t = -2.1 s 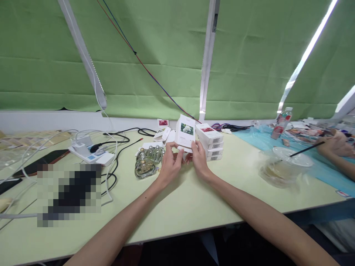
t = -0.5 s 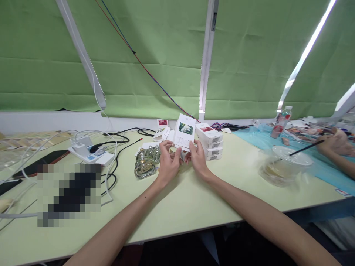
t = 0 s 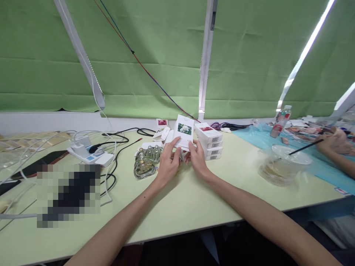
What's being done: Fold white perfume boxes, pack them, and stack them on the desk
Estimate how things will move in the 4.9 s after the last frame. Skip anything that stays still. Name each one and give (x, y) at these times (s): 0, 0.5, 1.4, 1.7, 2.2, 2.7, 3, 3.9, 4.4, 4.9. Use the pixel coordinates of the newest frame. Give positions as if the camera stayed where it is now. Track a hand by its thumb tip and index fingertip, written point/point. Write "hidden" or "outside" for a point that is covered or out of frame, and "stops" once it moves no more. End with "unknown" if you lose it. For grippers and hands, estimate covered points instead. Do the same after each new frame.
left hand: (181, 148)/(180, 138) (180, 147)/(180, 139) (179, 146)/(179, 139) (179, 145)/(177, 139) (177, 143)/(175, 139) (176, 144)/(175, 140) (176, 144)/(175, 140) (176, 143)/(175, 139) (176, 144)/(173, 136) (176, 144)/(169, 137)
right hand: (189, 141)/(189, 143) (188, 141)/(188, 142) (187, 142)/(188, 133) (185, 142)/(186, 134) (178, 148)/(184, 135) (179, 148)/(184, 136) (179, 147)/(183, 136) (178, 149)/(183, 136) (179, 148)/(184, 134) (180, 146)/(184, 134)

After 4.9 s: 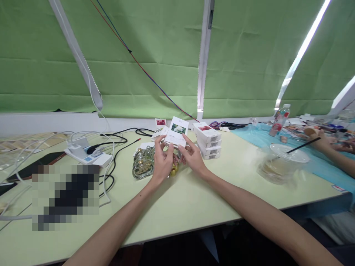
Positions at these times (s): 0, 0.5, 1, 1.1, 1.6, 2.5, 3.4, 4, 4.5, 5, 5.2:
right hand: (178, 146)/(183, 134) (177, 148)/(182, 134) (179, 145)/(187, 137) (180, 145)/(185, 143) (180, 145)/(183, 148) (182, 145)/(184, 147) (178, 147)/(186, 131) (179, 147)/(181, 134) (179, 147)/(181, 135) stops

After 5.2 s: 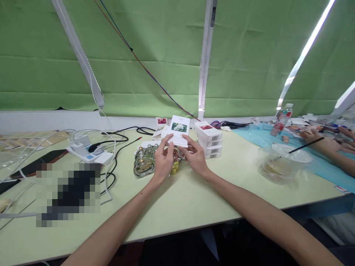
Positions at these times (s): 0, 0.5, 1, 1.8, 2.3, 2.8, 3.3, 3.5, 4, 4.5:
white perfume box with flower picture: (179, 131) (179, 130) (179, 130) (180, 130) (179, 131) (179, 130) (178, 129) (181, 128) (191, 135) (187, 142)
left hand: (175, 142)/(174, 135) (174, 142)/(173, 135) (174, 142)/(174, 136) (175, 143)/(175, 136) (177, 143)/(175, 137) (174, 142)/(175, 137) (174, 142)/(169, 132) (179, 145)/(170, 132) (185, 153)/(179, 137) (185, 151)/(179, 151)
right hand: (180, 147)/(181, 136) (180, 146)/(181, 135) (181, 146)/(181, 136) (182, 144)/(182, 137) (182, 144)/(181, 137) (183, 143)/(182, 136) (185, 142)/(183, 133) (187, 139)/(192, 129) (194, 137)/(193, 136) (195, 138)/(192, 142)

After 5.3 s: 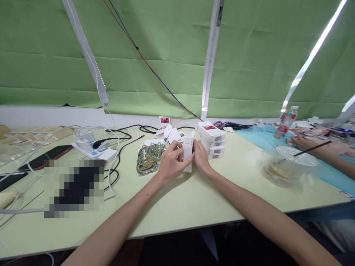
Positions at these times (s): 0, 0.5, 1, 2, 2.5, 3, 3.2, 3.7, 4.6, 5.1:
left hand: (191, 155)/(179, 162) (191, 155)/(187, 149) (189, 154)/(188, 152) stops
right hand: (196, 139)/(189, 147) (194, 139)/(187, 146) (192, 146)/(187, 142) (191, 157)/(185, 149) unknown

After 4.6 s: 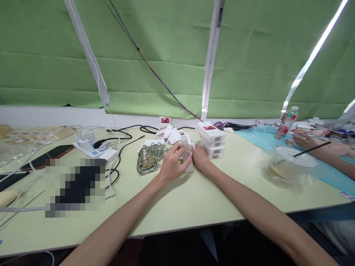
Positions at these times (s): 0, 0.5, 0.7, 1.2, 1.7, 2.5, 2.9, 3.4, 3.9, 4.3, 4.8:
plain white cardboard insert: hidden hidden (176, 138) (177, 138) (178, 138) (181, 138) (184, 131) (184, 127) (182, 126) (183, 123) (187, 117)
left hand: (190, 154)/(189, 155) (190, 154)/(188, 155) (190, 154)/(188, 155) (190, 154)/(188, 155) (190, 154)/(189, 155) (190, 154)/(189, 155) (190, 153)/(189, 154) (186, 150)/(186, 151) (185, 150)/(183, 145) (184, 150)/(182, 144) (183, 150)/(181, 143)
right hand: (192, 153)/(189, 147) (192, 151)/(190, 146) (191, 150)/(190, 146) (191, 146)/(190, 145) (191, 146)/(190, 145) (197, 143)/(194, 141) (199, 140)/(196, 134) (201, 137)/(201, 131) (202, 137)/(203, 134) (204, 136)/(205, 133) (208, 134)/(209, 130)

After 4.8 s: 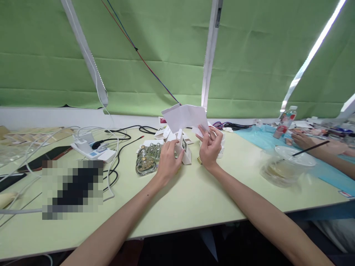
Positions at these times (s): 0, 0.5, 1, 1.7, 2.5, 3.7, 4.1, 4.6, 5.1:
white perfume box with flower picture: (184, 150) (184, 149) (184, 151) (187, 157) stops
plain white cardboard insert: (186, 117) (194, 120) (189, 124) (184, 129) (184, 129) (183, 129) (182, 130) (181, 130) (177, 133)
left hand: (182, 150)/(180, 143) (180, 149)/(176, 141) (178, 146)/(173, 138) (178, 145)/(175, 140) (179, 144)/(173, 136) (182, 145)/(171, 131) (183, 145)/(169, 132) (182, 144)/(170, 131) (187, 148)/(172, 131)
right hand: (207, 134)/(209, 130) (208, 133)/(209, 129) (205, 134)/(206, 131) (200, 136)/(201, 133) (200, 137)/(201, 134) (200, 137)/(201, 134) (198, 137)/(199, 135) (196, 138)/(193, 137) (192, 142)/(186, 134)

